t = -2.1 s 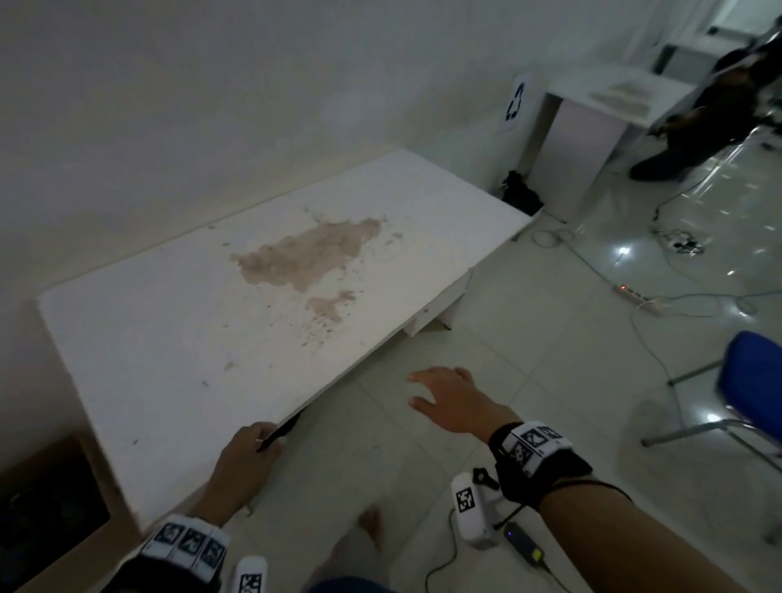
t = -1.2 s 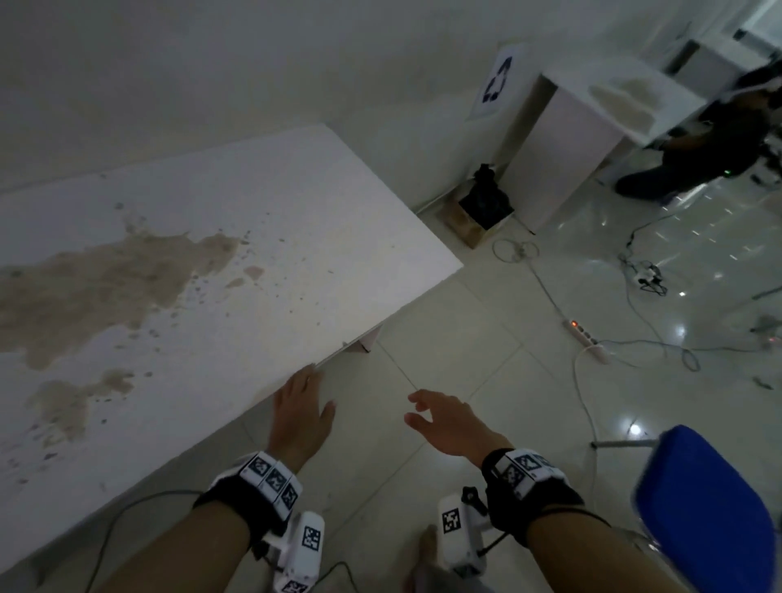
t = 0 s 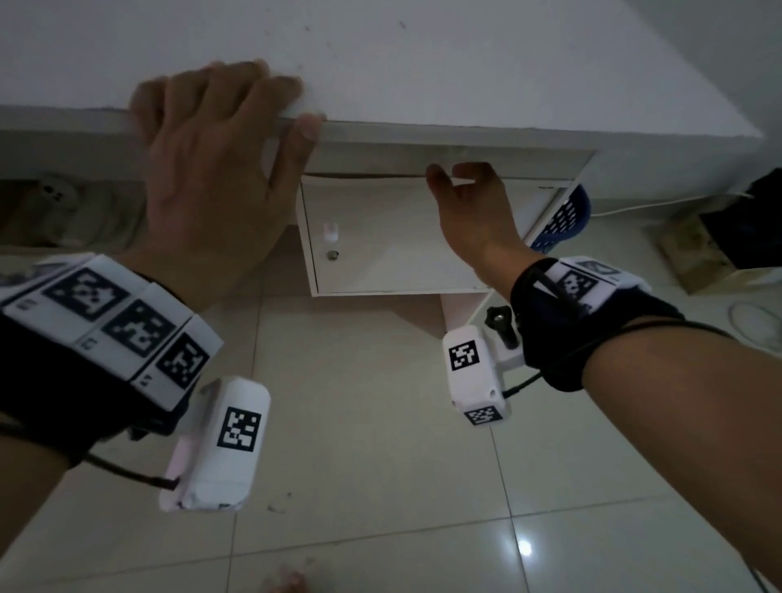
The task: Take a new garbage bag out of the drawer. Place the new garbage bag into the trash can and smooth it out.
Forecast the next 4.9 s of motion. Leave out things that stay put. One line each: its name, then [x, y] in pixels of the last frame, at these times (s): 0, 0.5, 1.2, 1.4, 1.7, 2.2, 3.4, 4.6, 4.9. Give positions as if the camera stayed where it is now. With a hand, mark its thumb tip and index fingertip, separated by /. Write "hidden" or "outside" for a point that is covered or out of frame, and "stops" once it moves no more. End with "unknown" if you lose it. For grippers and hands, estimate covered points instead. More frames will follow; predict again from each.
white desk drawer: [428, 161] [477, 202] [483, 279] [482, 279] [474, 278] [466, 280] [448, 280] [406, 286] [406, 286]
black garbage bag: hidden hidden [442, 178] [442, 178] [455, 212] [473, 195] outside outside outside
left hand: [304, 120]/[279, 92] [303, 121]/[285, 92] [325, 126]/[308, 108] [418, 225]/[392, 183] [410, 274]/[392, 204] [402, 220]/[414, 206] [312, 77]/outside outside outside
right hand: [435, 164]/[449, 172] [478, 214]/[456, 250] [479, 341]/[468, 355] [480, 341]/[469, 352] [483, 339]/[474, 354] [495, 334]/[471, 356] [498, 284]/[479, 299] [624, 232]/[569, 186] unknown

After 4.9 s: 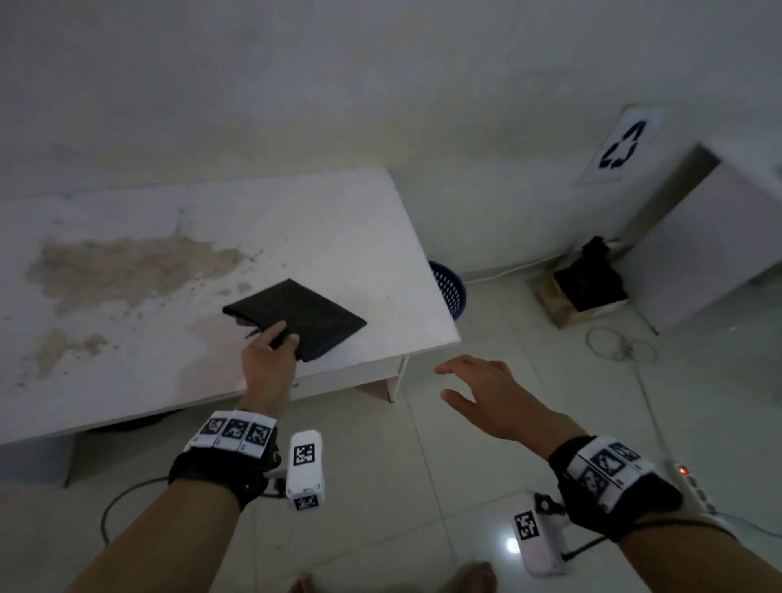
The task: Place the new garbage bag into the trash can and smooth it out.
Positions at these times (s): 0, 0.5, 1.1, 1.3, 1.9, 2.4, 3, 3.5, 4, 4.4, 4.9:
black garbage bag: [297, 318] [484, 276] [530, 185] [523, 177] [529, 171] [493, 217] [466, 257] [447, 260] [460, 268] [457, 266] [464, 282]
left hand: [294, 335]/[285, 321] [460, 299]/[447, 278] [510, 217]/[509, 201] [504, 212]/[489, 215] [499, 172]/[487, 195] [483, 232]/[474, 231] [453, 260]/[442, 249] [437, 274]/[442, 266] [456, 270]/[450, 259] [452, 265]/[452, 271] [454, 263]/[457, 269]
right hand: [444, 389]/[436, 368] [567, 297]/[549, 272] [549, 200]/[542, 194] [548, 187]/[541, 175] [536, 196]/[533, 188] [491, 230]/[480, 224] [462, 258]/[454, 257] [464, 250]/[459, 243] [452, 256]/[450, 259] [453, 249]/[450, 249] [456, 257]/[452, 262]

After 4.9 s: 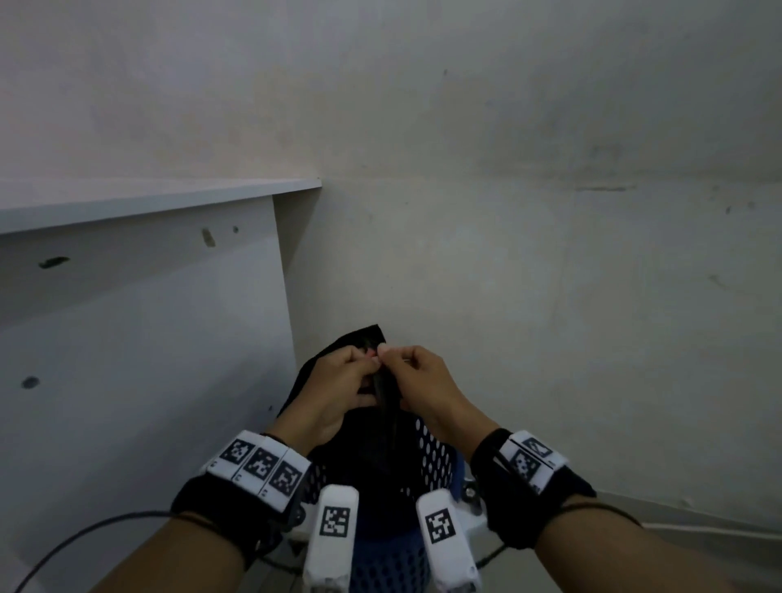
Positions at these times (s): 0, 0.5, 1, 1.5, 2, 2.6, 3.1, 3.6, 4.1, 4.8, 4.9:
black garbage bag: [367, 410] [383, 412] [375, 431] [378, 483] [371, 497] [371, 502] [372, 497] [370, 483] [376, 472] [380, 497] [382, 495]
left hand: [378, 360]/[371, 372] [290, 393]/[311, 376] [295, 386]/[305, 369] [306, 494]/[279, 459] [344, 592]/[337, 548] [321, 514]/[288, 499] [380, 570]/[367, 540] [330, 544]/[324, 534] [337, 553]/[340, 530] [356, 577]/[359, 559] [340, 573]/[346, 559]
right hand: [382, 344]/[379, 361] [454, 374]/[453, 364] [461, 383]/[447, 375] [488, 474]/[493, 461] [468, 499]/[481, 463] [454, 517]/[448, 473] [443, 534]/[432, 509] [484, 479]/[487, 492] [479, 521]/[492, 515] [482, 482]/[462, 485] [487, 478]/[473, 485]

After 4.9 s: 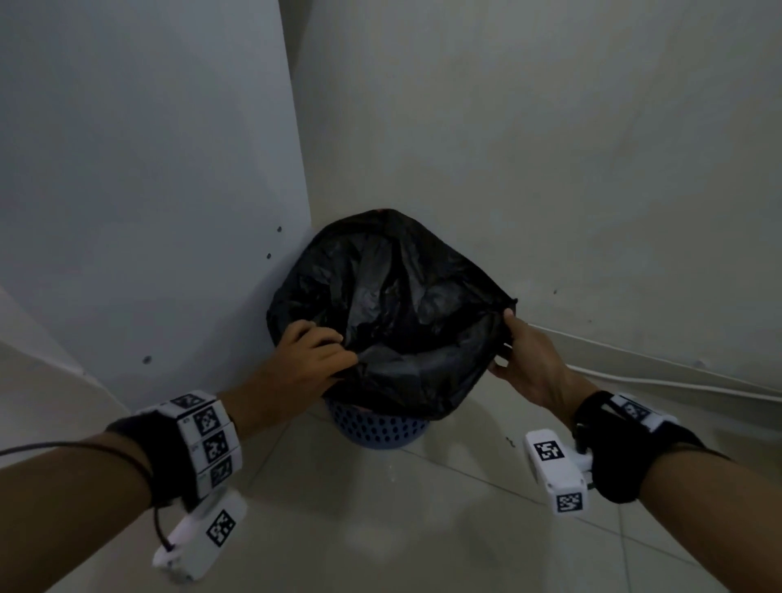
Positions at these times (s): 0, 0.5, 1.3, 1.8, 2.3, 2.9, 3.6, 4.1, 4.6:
black garbage bag: [390, 313] [385, 310] [383, 316] [394, 314] [393, 319] [385, 319] [387, 321] [402, 329] [412, 331]
left hand: [343, 371]/[350, 362] [318, 367]/[327, 331] [327, 353]/[321, 353] [316, 358]/[311, 342] [327, 364]/[332, 347] [300, 352]/[300, 349] [304, 308]/[296, 332] [303, 337]/[299, 348] [348, 309]/[338, 291]
right hand: [502, 311]/[486, 316] [479, 362]/[473, 370] [475, 310]/[466, 326] [494, 356]/[488, 371] [499, 322]/[484, 340] [488, 315]/[477, 328] [493, 283]/[486, 315] [516, 317]/[510, 334] [481, 334]/[496, 300]

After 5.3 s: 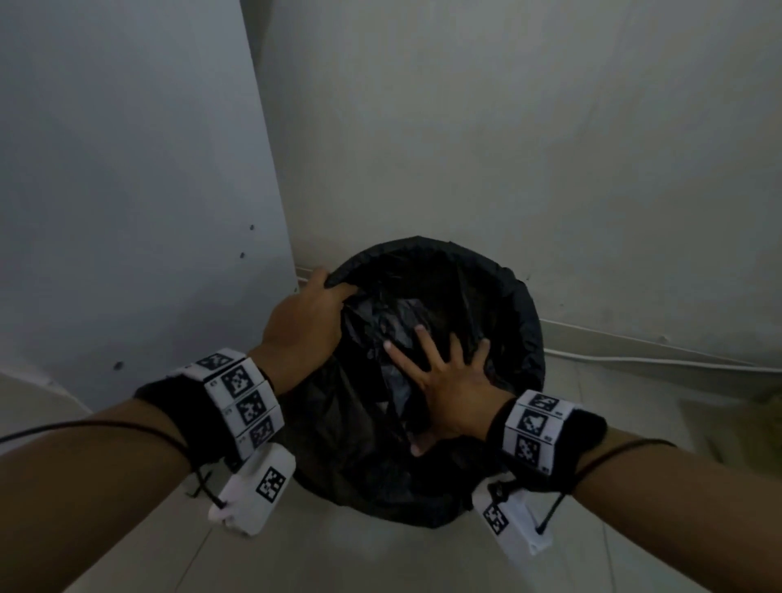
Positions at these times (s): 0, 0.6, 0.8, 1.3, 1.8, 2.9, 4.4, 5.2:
black garbage bag: [409, 373] [421, 393] [417, 389] [418, 389] [396, 372] [401, 295] stops
blue perforated trash can: [409, 403] [415, 410] [411, 409] [408, 410] [385, 401] [401, 355] [389, 362] [389, 362]
left hand: [346, 306]/[356, 288] [352, 319]/[367, 293] [346, 319]/[361, 291] [350, 316]/[361, 286] [314, 307]/[331, 275] [424, 341]/[423, 318] [474, 377]/[471, 379] [467, 374]/[471, 373]
right hand: [408, 444]/[389, 342] [405, 423]/[370, 334] [376, 439]/[343, 354] [401, 440]/[372, 350] [377, 421]/[345, 376] [439, 349]/[441, 305] [496, 382]/[492, 380] [479, 379]/[483, 375]

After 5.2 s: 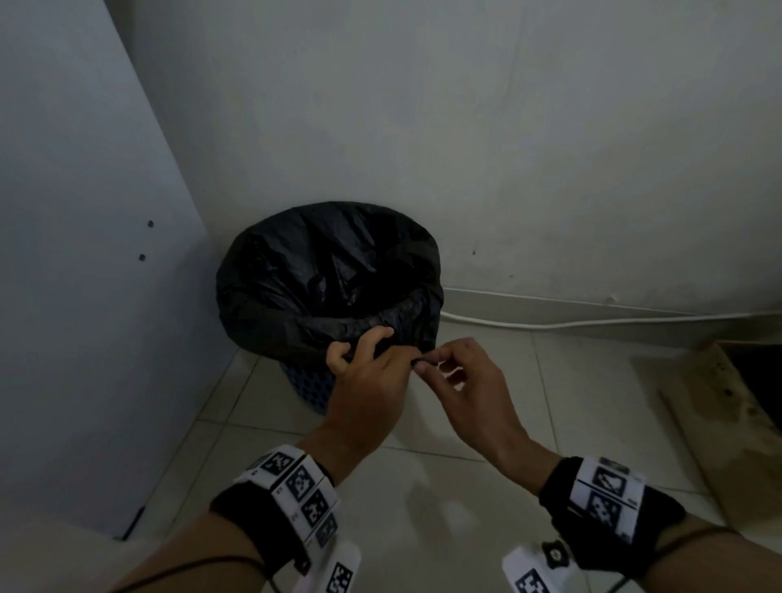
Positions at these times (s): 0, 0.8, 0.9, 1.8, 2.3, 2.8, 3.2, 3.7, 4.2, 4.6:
black garbage bag: [331, 284] [329, 281] [329, 279] [330, 274] [322, 277] [316, 275] [339, 284] [361, 320] [367, 329] [350, 324]
blue perforated trash can: [324, 363] [324, 363] [324, 363] [337, 350] [328, 361] [326, 359] [340, 329] [356, 351] [358, 353] [340, 347]
left hand: [409, 363]/[412, 361] [402, 350]/[400, 350] [402, 343]/[396, 345] [375, 332]/[382, 318] [336, 324]/[329, 351] [292, 320]/[253, 308] [280, 321]/[258, 305] [263, 343]/[253, 324] [259, 345]/[253, 319] [240, 341]/[233, 323]
right hand: [420, 368]/[424, 363] [421, 344]/[419, 343] [412, 352]/[411, 331] [406, 311]/[393, 313] [353, 324]/[354, 330] [402, 325]/[387, 345] [373, 360]/[380, 381] [348, 425]/[367, 388] [340, 415]/[311, 354] [306, 388]/[301, 356]

